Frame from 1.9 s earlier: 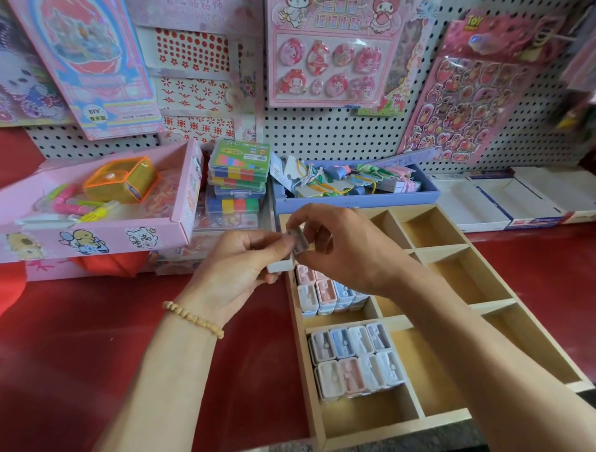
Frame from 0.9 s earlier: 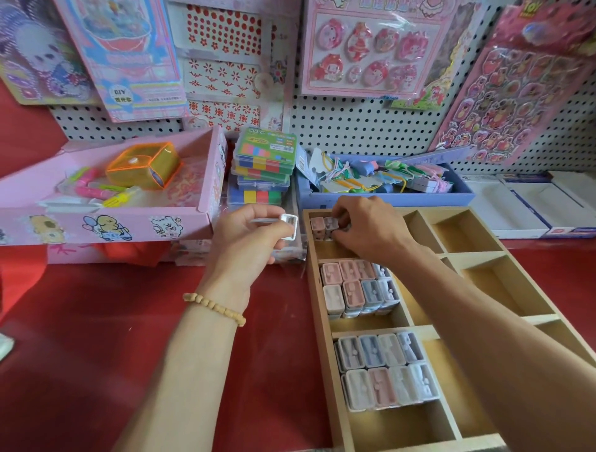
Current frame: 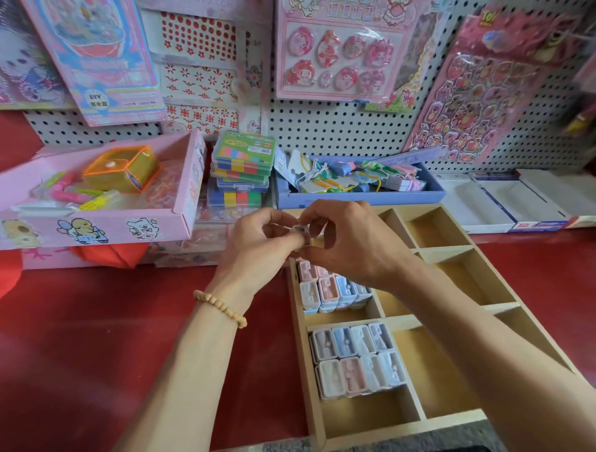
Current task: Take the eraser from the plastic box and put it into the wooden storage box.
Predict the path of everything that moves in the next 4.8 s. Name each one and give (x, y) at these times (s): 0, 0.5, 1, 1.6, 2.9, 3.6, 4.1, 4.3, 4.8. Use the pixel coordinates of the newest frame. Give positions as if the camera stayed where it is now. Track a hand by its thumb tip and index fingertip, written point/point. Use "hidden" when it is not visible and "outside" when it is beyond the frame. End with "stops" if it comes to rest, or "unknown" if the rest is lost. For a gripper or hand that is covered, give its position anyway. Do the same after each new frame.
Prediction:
white pencil sharpener: (300, 232) (317, 230) (321, 232) (323, 223) (356, 250) hidden hidden hidden hidden
left hand: (304, 232)/(300, 225) (311, 224)/(314, 227) (311, 229)/(322, 232) (299, 263)/(292, 261) outside outside outside outside outside
right hand: (294, 247)/(298, 228) (308, 242)/(311, 228) (309, 245)/(316, 224) (324, 227)/(324, 214) (491, 319)/(500, 303) outside outside outside outside

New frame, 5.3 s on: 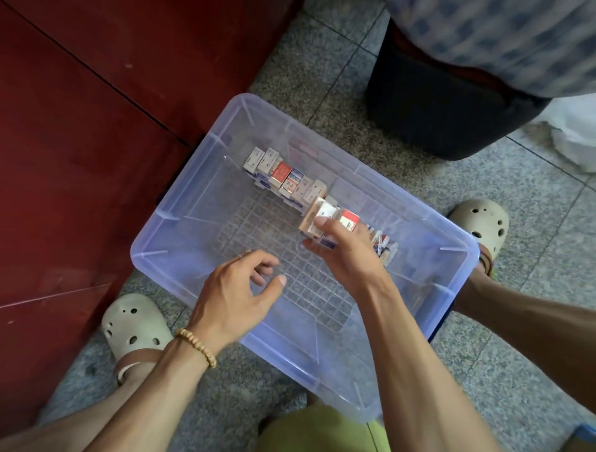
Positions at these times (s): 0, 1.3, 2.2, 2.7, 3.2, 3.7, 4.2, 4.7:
bunch of assorted erasers: (330, 222) hidden hidden outside hidden outside outside hidden

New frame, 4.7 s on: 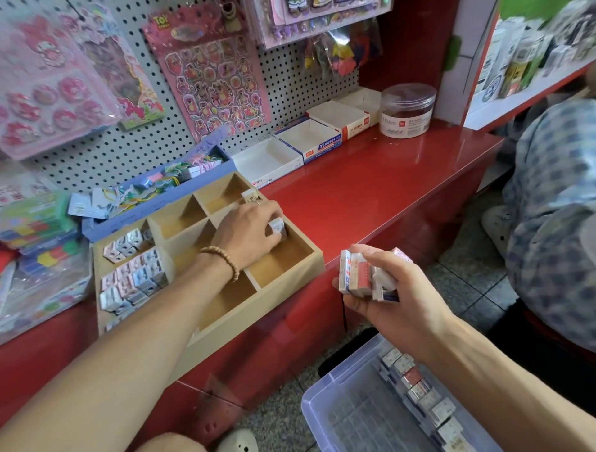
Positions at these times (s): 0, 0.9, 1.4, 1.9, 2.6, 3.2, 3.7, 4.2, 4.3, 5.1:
bunch of assorted erasers: (371, 275) (330, 262) (307, 274) (321, 260) (345, 247) (342, 241) (333, 250) (336, 263) (337, 265) (312, 262)
blue and white eraser: hidden (217, 218) (201, 223) stops
beige eraser: hidden (307, 263) (285, 276) (293, 259) (248, 196) (250, 195) (248, 204) stops
red and white eraser: (400, 256) (349, 248) (329, 255) (337, 243) (340, 233) (328, 230) (310, 234) (216, 264) (222, 267) (225, 258)
blue and white eraser: hidden hidden hidden hidden (348, 261) (352, 258) (333, 268) (334, 267) (335, 270) (312, 271)
left hand: (280, 231)/(280, 216) (220, 216)/(220, 195) (205, 227)/(198, 225) (290, 265)/(294, 238) (251, 199)/(250, 184) (263, 188)/(250, 172) (309, 248)/(322, 227) (219, 273)/(217, 253) (228, 275)/(223, 256) (243, 256)/(236, 244)
right hand: (356, 256)/(345, 251) (304, 265)/(300, 248) (280, 271)/(288, 257) (290, 253)/(300, 239) (339, 230)/(330, 234) (335, 229)/(323, 228) (309, 237)/(301, 235) (325, 235)/(313, 252) (325, 239)/(311, 255) (312, 248)/(301, 242)

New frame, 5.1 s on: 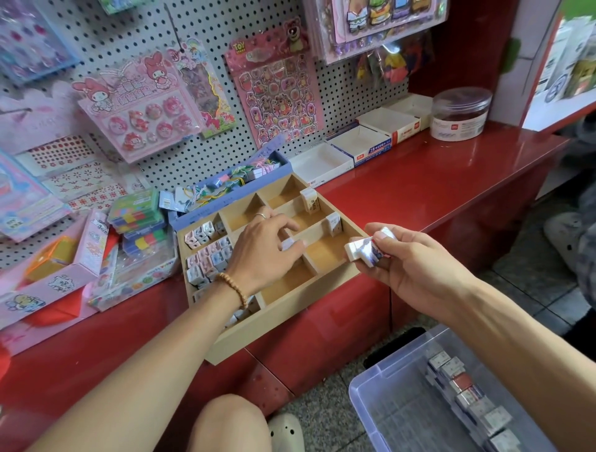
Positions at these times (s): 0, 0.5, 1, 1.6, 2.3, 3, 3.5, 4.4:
blue and white eraser: (372, 252) (354, 243) (288, 206) (268, 220) stops
white sleeved eraser: hidden (373, 237) (363, 236) (362, 238) (366, 221) (337, 224) (339, 219) (333, 225)
left hand: (306, 242)/(300, 231) (361, 256)/(353, 241) (279, 209)/(281, 197) (266, 217)/(268, 206) (360, 222)/(362, 211) (344, 221)/(346, 215) (363, 216)/(355, 209) outside
right hand: (370, 235)/(359, 230) (362, 234)/(350, 241) (358, 240)/(360, 230) (358, 242)/(361, 236) (360, 225)/(367, 221) (410, 225)/(408, 231) (419, 229)/(417, 232) outside

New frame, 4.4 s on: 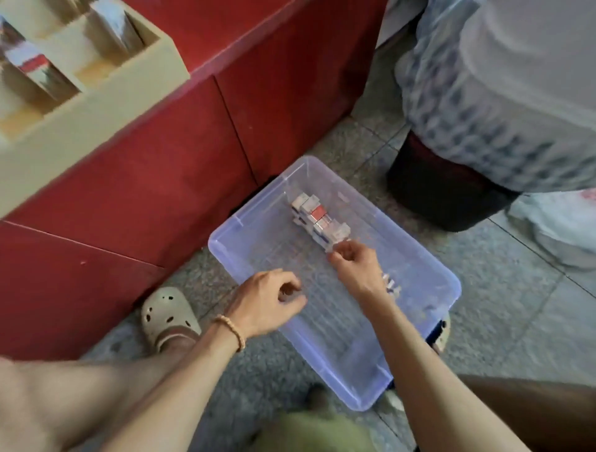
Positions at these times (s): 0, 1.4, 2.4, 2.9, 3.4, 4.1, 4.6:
bunch of assorted erasers: (337, 233) (340, 238) (333, 235) (316, 165) (252, 146) (225, 75) (215, 71)
beige eraser: hidden hidden hidden (291, 169) (113, 26) outside outside
white sleeved eraser: hidden hidden hidden hidden hidden (193, 22) (178, 15)
left hand: (309, 298)/(301, 295) (302, 282)/(297, 282) (296, 270)/(296, 267) (293, 182)/(289, 175) (99, 18)/(101, 18) outside outside
right hand: (329, 254)/(330, 254) (325, 230)/(341, 240) (317, 229)/(320, 230) (297, 153)/(294, 156) (220, 112)/(221, 120) (198, 53)/(194, 50) (183, 41)/(179, 17)

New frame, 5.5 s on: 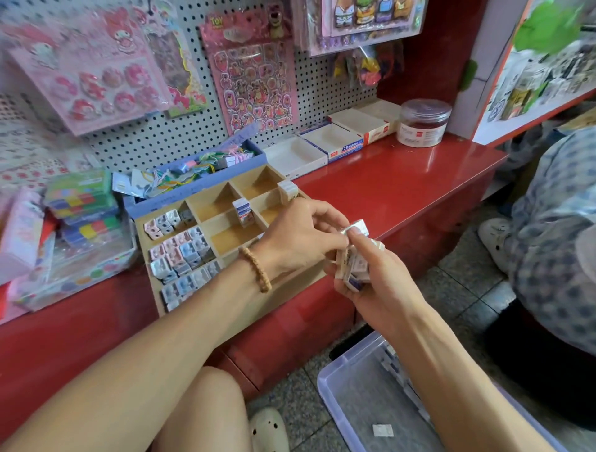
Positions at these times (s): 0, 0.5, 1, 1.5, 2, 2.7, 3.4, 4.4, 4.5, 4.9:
bunch of assorted erasers: (359, 261) (376, 265) (382, 280) (370, 288) (380, 290) (379, 274) (355, 269) hidden hidden hidden
white sleeved eraser: (355, 231) (321, 219) (322, 216) (317, 222) stops
white sleeved eraser: hidden hidden hidden (361, 276) (327, 227) (325, 221) hidden (314, 226) stops
beige eraser: hidden hidden hidden hidden (388, 287) (379, 261) (349, 253) (292, 197) (291, 194) (295, 193)
blue and white eraser: hidden hidden hidden (375, 305) (379, 305) (385, 291) (359, 284) (365, 243) (364, 238) (370, 232)
left hand: (341, 241)/(344, 230) (315, 212)/(320, 205) (331, 218)/(330, 204) (361, 290)/(368, 259) (328, 231)/(326, 215) (332, 233)/(329, 202) (344, 269)/(352, 246) (287, 187)/(288, 185) (288, 183)/(288, 179) (299, 192)/(296, 177)
right hand: (343, 226)/(330, 236) (370, 247)/(362, 246) (373, 251)/(368, 258) (356, 255)/(354, 272) (386, 281)/(359, 270) (378, 253)/(361, 253) (349, 247)/(328, 249) (363, 219)/(361, 226) (367, 217)/(361, 225) (376, 222)/(371, 225)

